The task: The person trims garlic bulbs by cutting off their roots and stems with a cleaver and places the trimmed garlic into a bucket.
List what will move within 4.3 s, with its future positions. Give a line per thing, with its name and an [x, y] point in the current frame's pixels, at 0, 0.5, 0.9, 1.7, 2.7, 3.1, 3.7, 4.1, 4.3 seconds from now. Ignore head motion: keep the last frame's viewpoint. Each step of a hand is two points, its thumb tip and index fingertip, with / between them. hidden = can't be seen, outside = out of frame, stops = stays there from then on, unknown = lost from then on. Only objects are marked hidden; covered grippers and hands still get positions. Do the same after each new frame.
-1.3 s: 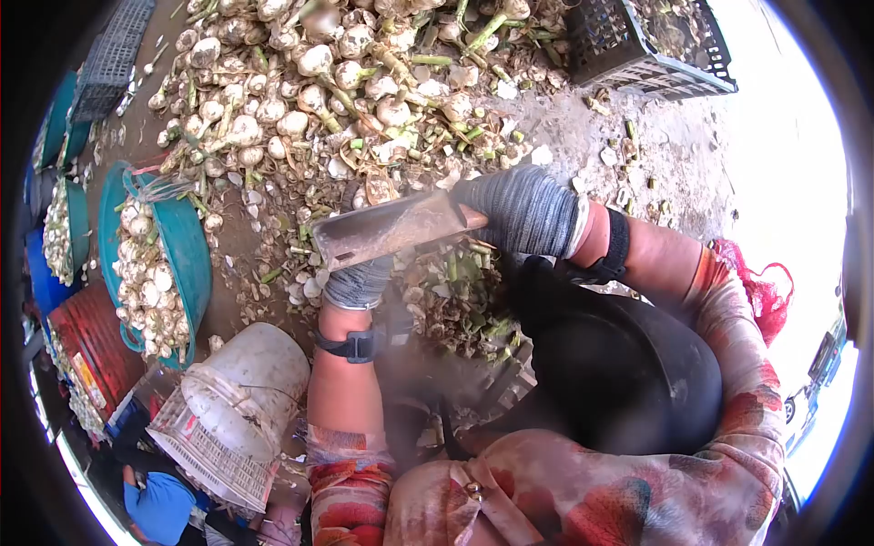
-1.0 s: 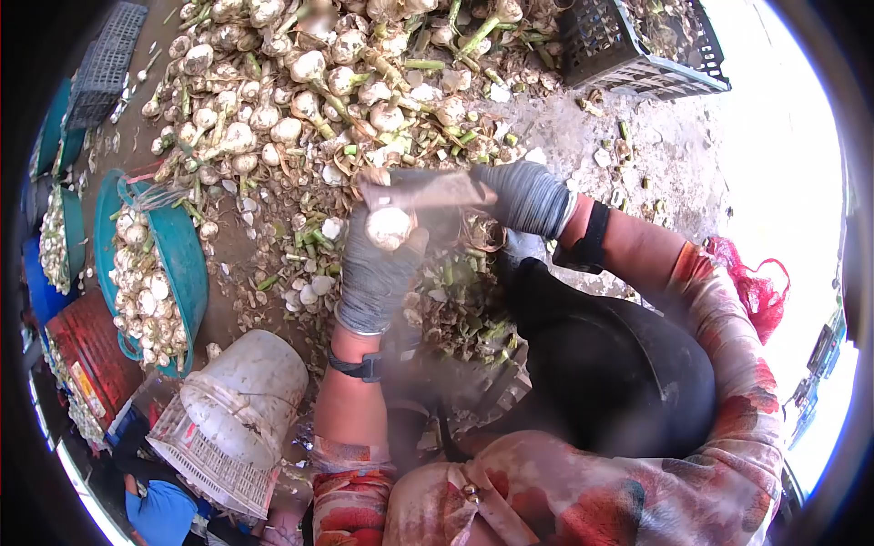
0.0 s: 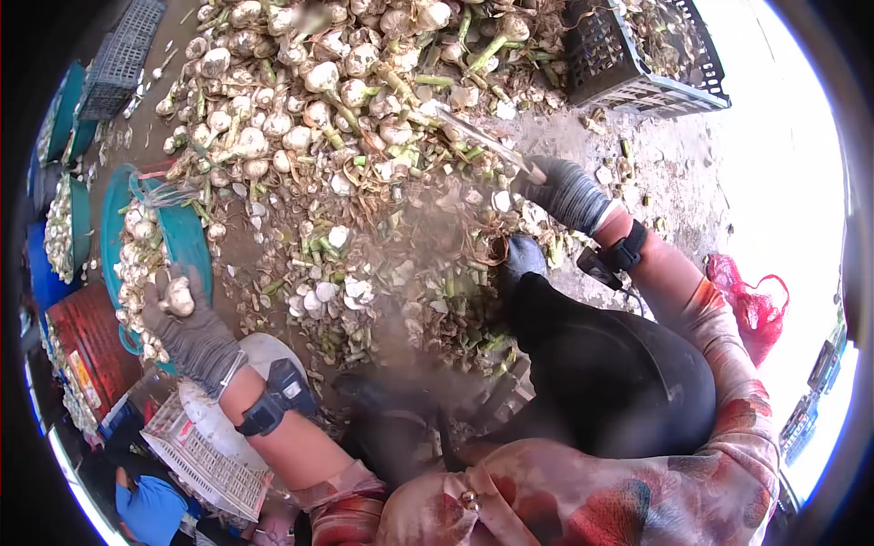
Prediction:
cleaver with wooden handle: [481, 141] [474, 152] [409, 207] [424, 222] [437, 133] [488, 171] [479, 174] [499, 193] [496, 182]
brownish garlic bulb: hidden [371, 139] [390, 179] [395, 199] [437, 207] [433, 179] hidden hidden hidden
left hand: [174, 285]/[176, 263] [387, 151]/[360, 139] [407, 208]/[405, 187] [428, 227]/[400, 191] [460, 219]/[443, 190] [434, 227]/[434, 189] [468, 173]/[457, 164] [386, 216]/[382, 207] [311, 217]/[303, 211]
right hand: [513, 188]/[516, 182] [503, 188]/[514, 185] [477, 214]/[473, 197] [490, 217]/[486, 199] [461, 205]/[462, 203] [491, 208]/[499, 201] [506, 209]/[511, 193] [526, 222]/[530, 216] [521, 214]/[529, 208]

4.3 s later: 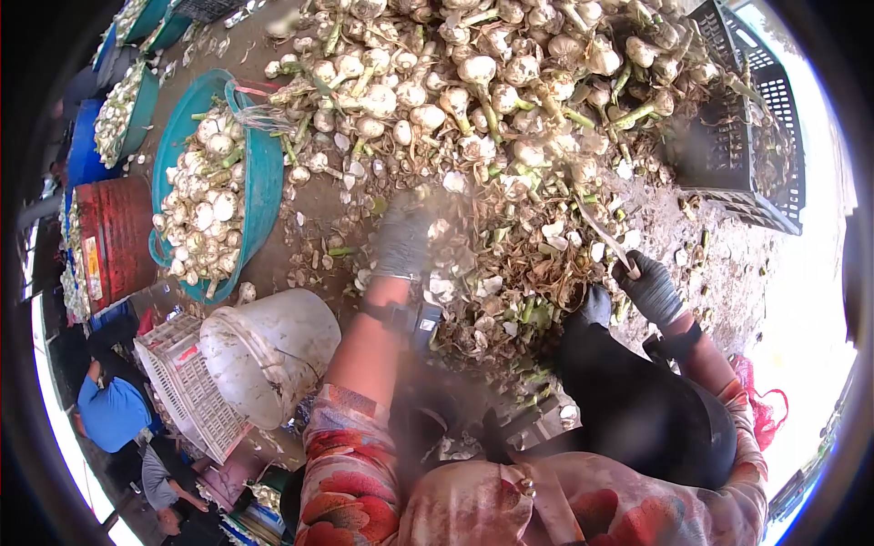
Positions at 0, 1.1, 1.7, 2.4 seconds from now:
cleaver with wooden handle: [604, 235] [589, 237] [511, 241] [590, 160]
small garlic bulb with stem: [299, 175] hidden [448, 236] [557, 228]
left hand: [427, 202]/[418, 192] [307, 170]/[293, 165] [449, 227]/[450, 217] [570, 245]/[553, 208]
right hand: [616, 272]/[623, 268] [607, 270]/[613, 263] [556, 275]/[564, 258] [569, 234]/[567, 244]

